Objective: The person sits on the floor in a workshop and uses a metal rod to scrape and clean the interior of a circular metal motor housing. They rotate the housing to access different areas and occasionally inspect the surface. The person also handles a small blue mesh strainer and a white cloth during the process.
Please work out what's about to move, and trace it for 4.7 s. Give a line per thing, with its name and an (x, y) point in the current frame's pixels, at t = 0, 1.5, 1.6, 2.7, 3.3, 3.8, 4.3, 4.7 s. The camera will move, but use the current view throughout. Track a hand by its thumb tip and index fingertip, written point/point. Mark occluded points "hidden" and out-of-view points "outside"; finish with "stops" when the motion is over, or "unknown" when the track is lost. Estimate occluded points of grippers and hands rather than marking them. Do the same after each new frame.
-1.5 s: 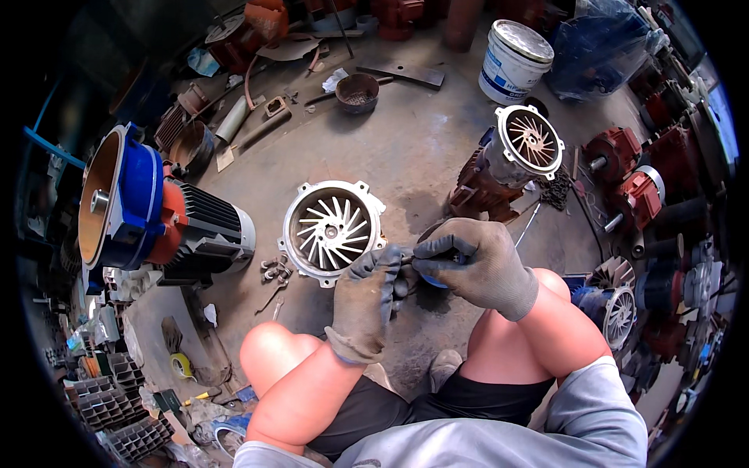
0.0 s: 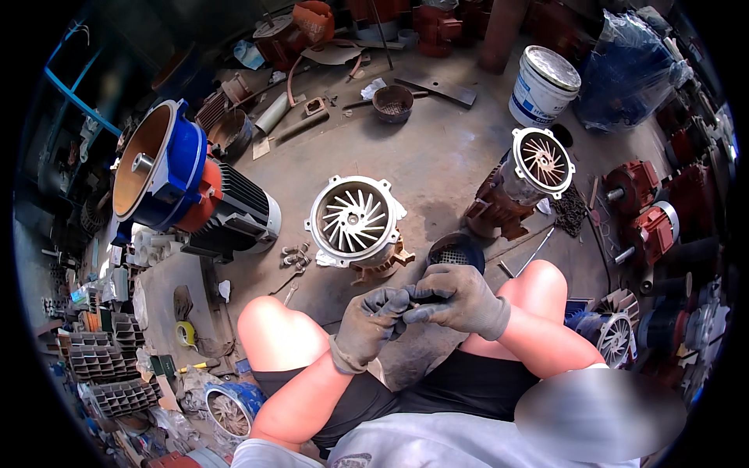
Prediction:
left hand: (402, 291)/(412, 302) (333, 258)/(330, 253) (332, 257)/(329, 252) (335, 252)/(334, 250) (346, 254)/(336, 250) (354, 258)/(342, 255) (350, 256)/(344, 259) (352, 263)/(350, 259)
right hand: (411, 325)/(408, 290) (403, 239)/(401, 231) (403, 241)/(401, 232) (404, 242)/(403, 230) (401, 237)/(401, 228) (403, 239)/(402, 228) (401, 239)/(403, 230) (398, 234)/(401, 225)

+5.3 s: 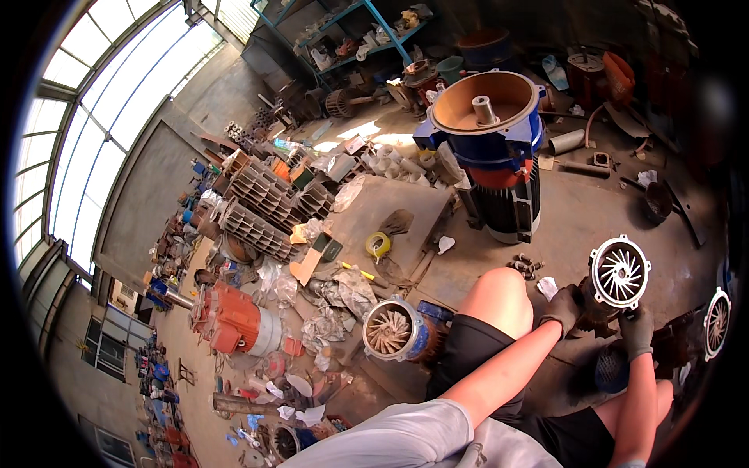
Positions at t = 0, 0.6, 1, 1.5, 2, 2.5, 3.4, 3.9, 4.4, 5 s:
motor with silver circular finned housing: (618, 275) (617, 275) (610, 276) (608, 279) (599, 272) (599, 271) (600, 272) (598, 270) (595, 270) (625, 275)
left hand: (582, 298)/(581, 293) (583, 303)/(582, 296) (580, 307)/(580, 301) (580, 305)/(578, 300) (578, 301)/(576, 298) (578, 299)/(574, 296) (579, 299)/(575, 296) (576, 299)/(572, 295) (574, 298)/(569, 294) (607, 277)/(620, 298)
right hand: (625, 311)/(629, 309) (624, 311)/(629, 307) (621, 312)/(626, 307) (618, 313)/(623, 309) (618, 315)/(623, 310) (617, 314)/(620, 308) (617, 315)/(620, 309) (616, 315)/(619, 310) (635, 305)/(638, 300) (597, 331)/(604, 309)

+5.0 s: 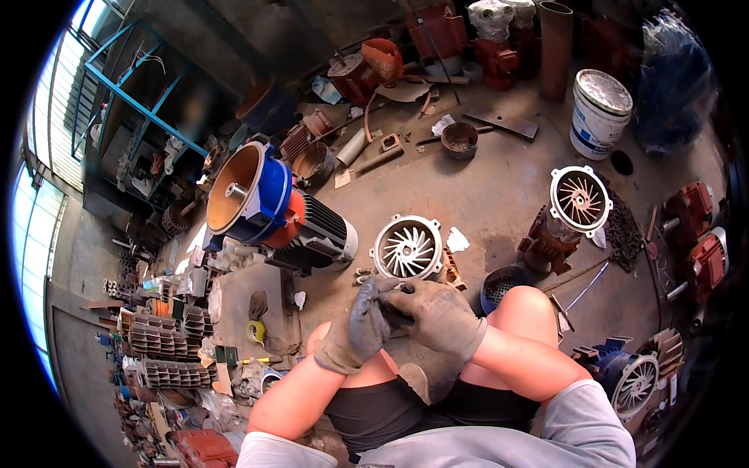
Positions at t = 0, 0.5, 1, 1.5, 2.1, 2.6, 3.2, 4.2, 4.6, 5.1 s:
motor with silver circular finned housing: (410, 250) (410, 250) (414, 255) (422, 255) stops
left hand: (366, 279)/(404, 280) (398, 232)/(371, 239) (415, 239)/(406, 217) (429, 234)/(408, 200) (422, 245)/(402, 217) (425, 242)/(404, 215) stops
right hand: (393, 322)/(387, 302) (472, 218)/(476, 200) (460, 244)/(454, 236) (454, 253)/(448, 247) (452, 266)/(448, 258) stops

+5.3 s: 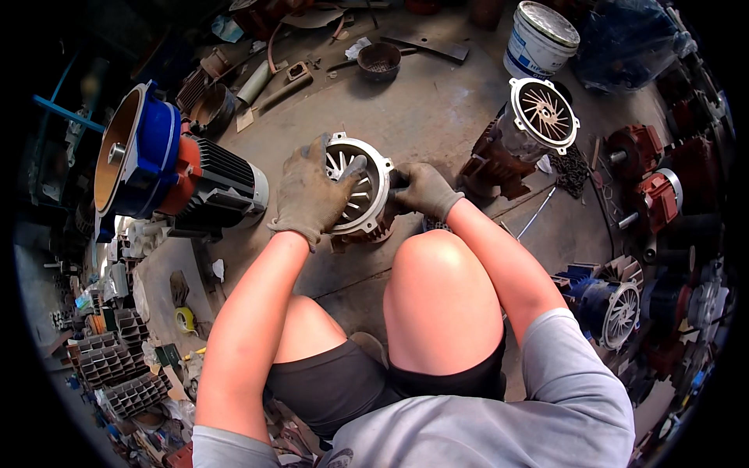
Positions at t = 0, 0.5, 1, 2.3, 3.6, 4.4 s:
motor with silver circular finned housing: (357, 188) (355, 188) (360, 186) (351, 188) (302, 208) (302, 208)
metal T-handle rod wrench: (534, 216) (534, 216) (534, 216) (572, 242) (296, 244) (271, 211)
left hand: (361, 165)/(323, 136) (358, 164)/(326, 136) (353, 167)/(324, 135) (364, 162)/(342, 135) (346, 237)/(346, 210) (351, 220)/(356, 206)
right hand: (390, 196)/(390, 186) (391, 196)/(390, 186) (501, 188)/(500, 189) (613, 257)/(617, 246) (346, 205)/(318, 189) (311, 183)/(303, 159)

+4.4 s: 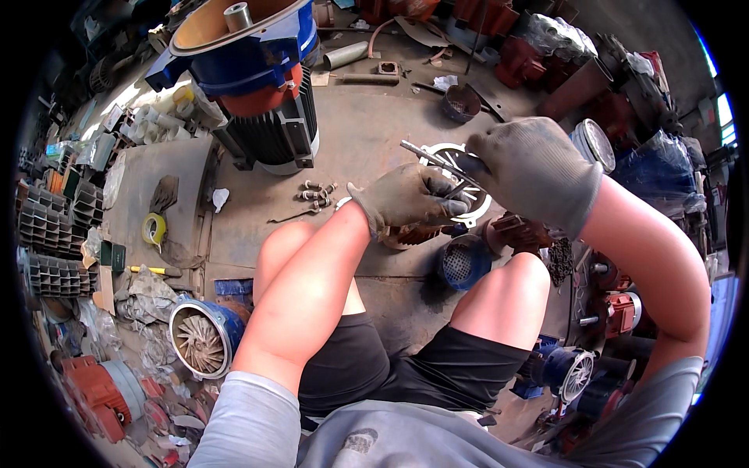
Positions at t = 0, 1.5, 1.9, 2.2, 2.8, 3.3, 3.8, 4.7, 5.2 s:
metal T-handle rod wrench: (445, 171) (430, 168) (431, 164) (431, 158) (481, 196) (480, 191) (468, 185) (474, 184) (485, 193)
right hand: (478, 171)/(475, 151) (445, 187)/(470, 185) (459, 187)/(460, 173) (474, 199)/(448, 174) (477, 210)/(483, 170) (476, 184)/(464, 169) (483, 199)/(469, 178) (470, 154)/(452, 130) (468, 181)/(473, 172)

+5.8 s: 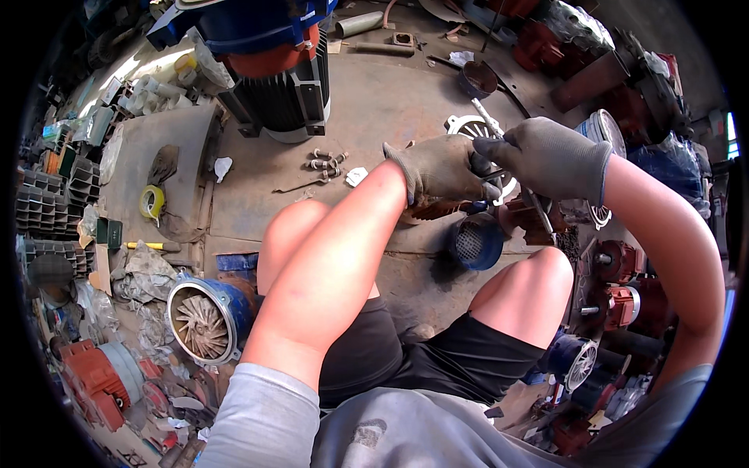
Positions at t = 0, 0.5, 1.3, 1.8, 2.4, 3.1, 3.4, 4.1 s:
metal T-handle rod wrench: (510, 171) (511, 172) (511, 174) (492, 178) (504, 168) (513, 174) (521, 169) (511, 163)
right hand: (502, 158)/(506, 153) (506, 173)/(527, 161) (497, 155)/(495, 134) (504, 176)/(507, 155) (493, 167)/(513, 164) (505, 176)/(521, 155) (503, 140)/(501, 126) (495, 162)/(504, 156)

